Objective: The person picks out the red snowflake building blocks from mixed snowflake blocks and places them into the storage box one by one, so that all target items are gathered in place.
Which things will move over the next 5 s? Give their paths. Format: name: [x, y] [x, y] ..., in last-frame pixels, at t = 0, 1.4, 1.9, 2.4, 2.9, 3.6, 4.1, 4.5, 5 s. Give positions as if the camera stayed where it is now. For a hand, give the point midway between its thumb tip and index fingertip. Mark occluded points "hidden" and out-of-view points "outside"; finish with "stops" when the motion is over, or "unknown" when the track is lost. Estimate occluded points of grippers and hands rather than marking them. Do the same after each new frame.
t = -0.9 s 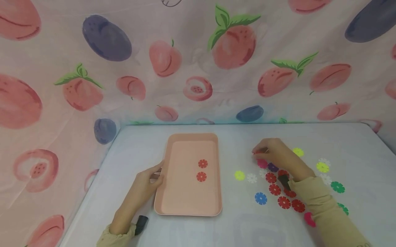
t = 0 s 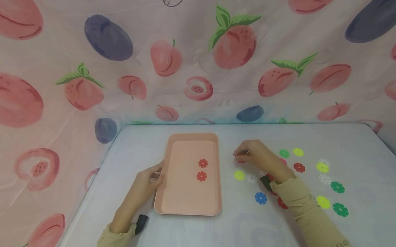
red snowflake block: [241, 161] [216, 164] [210, 166] stops
right hand: [236, 158] [212, 162] [206, 164] [203, 166] [202, 167] [203, 165] [205, 165] [209, 164] [217, 164]

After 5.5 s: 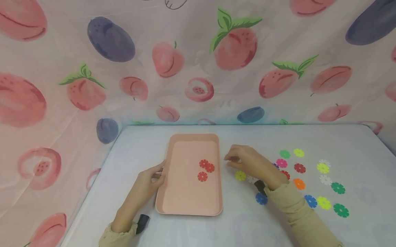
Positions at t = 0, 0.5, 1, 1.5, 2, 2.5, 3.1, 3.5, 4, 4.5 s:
right hand: [227, 164] [235, 165] [245, 165] [255, 167] [265, 170] [271, 174] [277, 175] [278, 176] stops

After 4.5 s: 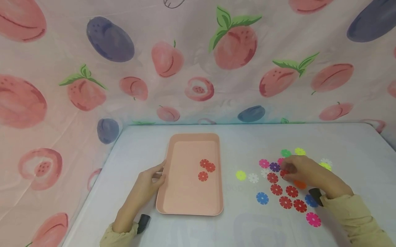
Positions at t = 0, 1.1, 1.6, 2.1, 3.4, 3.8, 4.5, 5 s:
red snowflake block: [285, 174] [286, 175] [286, 176] [280, 174] [251, 169] [242, 170] [228, 171] [222, 171]
right hand: [281, 176] [284, 176] [284, 177] [277, 174] [253, 170] [243, 171] [229, 173] [221, 173]

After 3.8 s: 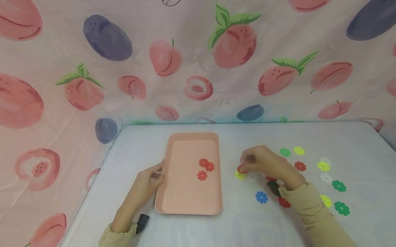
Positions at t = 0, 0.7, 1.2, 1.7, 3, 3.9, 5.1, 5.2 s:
red snowflake block: [241, 169] [228, 170] [221, 170] [218, 169] [207, 178] [206, 183] stops
right hand: [243, 170] [228, 172] [220, 172] [218, 171] [207, 178] [205, 181] [207, 180] [209, 178]

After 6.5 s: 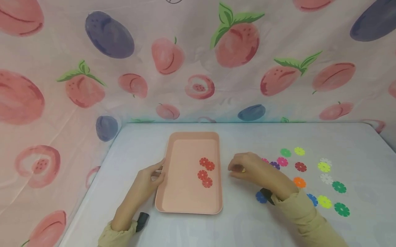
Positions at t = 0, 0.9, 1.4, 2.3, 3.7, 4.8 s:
red snowflake block: [272, 176] [272, 176] [272, 176] [272, 176] [272, 175] [254, 171]
right hand: [230, 174] [247, 175] [256, 176] [267, 179] [269, 180] [252, 173]

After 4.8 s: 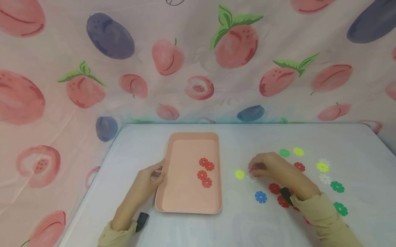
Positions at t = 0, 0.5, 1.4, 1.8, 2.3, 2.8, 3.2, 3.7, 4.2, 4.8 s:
red snowflake block: [253, 171] [243, 172] [228, 174] [222, 175] [215, 176] [207, 179] [202, 181] [197, 182] stops
right hand: [251, 173] [240, 174] [226, 176] [220, 177] [213, 179] [205, 183] [200, 183] [195, 183] stops

